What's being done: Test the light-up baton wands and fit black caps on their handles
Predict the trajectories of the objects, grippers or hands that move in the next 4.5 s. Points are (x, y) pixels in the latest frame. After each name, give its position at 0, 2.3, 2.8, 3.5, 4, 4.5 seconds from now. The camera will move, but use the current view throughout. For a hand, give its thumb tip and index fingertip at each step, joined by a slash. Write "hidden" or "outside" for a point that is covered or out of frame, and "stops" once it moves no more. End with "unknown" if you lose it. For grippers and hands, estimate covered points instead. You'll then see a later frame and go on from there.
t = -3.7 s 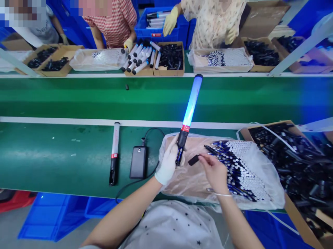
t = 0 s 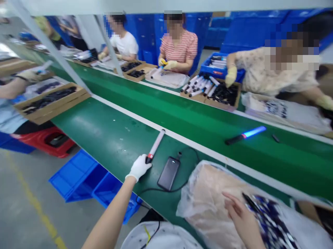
light-up baton wand with black handle: (153, 150) (205, 147) (230, 158) (237, 156) (243, 159) (241, 165)
left hand: (149, 164)/(147, 160) (206, 177)/(197, 158) (221, 177)/(217, 159) (227, 174)/(224, 162) (230, 174)/(226, 163) (231, 179)/(221, 168)
right hand: (224, 201)/(221, 195) (208, 195)/(200, 197) (249, 209)/(241, 203) (261, 198)/(255, 191) (251, 201)/(245, 197) (253, 203)/(249, 201)

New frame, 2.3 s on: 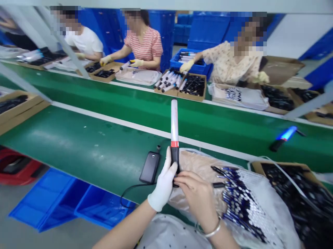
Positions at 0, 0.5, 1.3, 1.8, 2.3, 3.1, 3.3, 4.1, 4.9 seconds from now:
light-up baton wand with black handle: (175, 138) (197, 144) (202, 141) (206, 143) (206, 147) (205, 151) (207, 152) (203, 152) (220, 157)
small blue battery: hidden hidden hidden hidden hidden hidden (228, 181) (200, 170) (211, 167)
left hand: (177, 164)/(171, 149) (193, 161)/(189, 147) (197, 157)/(196, 148) (197, 157)/(197, 148) (199, 161)/(194, 153) (203, 170)/(197, 158) (205, 166)/(201, 157) (198, 162)/(200, 161) (212, 173)/(205, 161)
right hand: (178, 178)/(172, 182) (220, 182)/(214, 179) (228, 170)/(224, 167) (222, 175)/(218, 174) (220, 176)/(219, 176) (227, 177)/(224, 179) (229, 182)/(227, 187) (207, 169)/(203, 166) (224, 182)/(222, 173)

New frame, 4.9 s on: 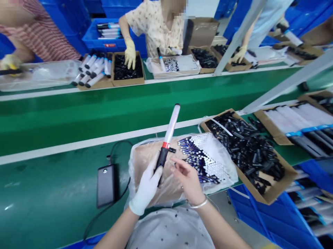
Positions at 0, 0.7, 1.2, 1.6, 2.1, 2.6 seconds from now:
light-up baton wand with black handle: (166, 144) (173, 129) (178, 127) (167, 128) (148, 129) (153, 122)
black handle cap: hidden hidden (224, 143) (161, 169) (145, 180) (146, 165)
small blue battery: (161, 158) (169, 150) (173, 157) hidden hidden hidden
left hand: (161, 165)/(157, 153) (173, 147)/(165, 139) (171, 147)/(170, 140) unknown
right hand: (173, 168)/(172, 159) (225, 141)/(225, 138) (225, 142)/(221, 140) (164, 169)/(166, 154) (147, 181)/(145, 170) (150, 168)/(156, 150)

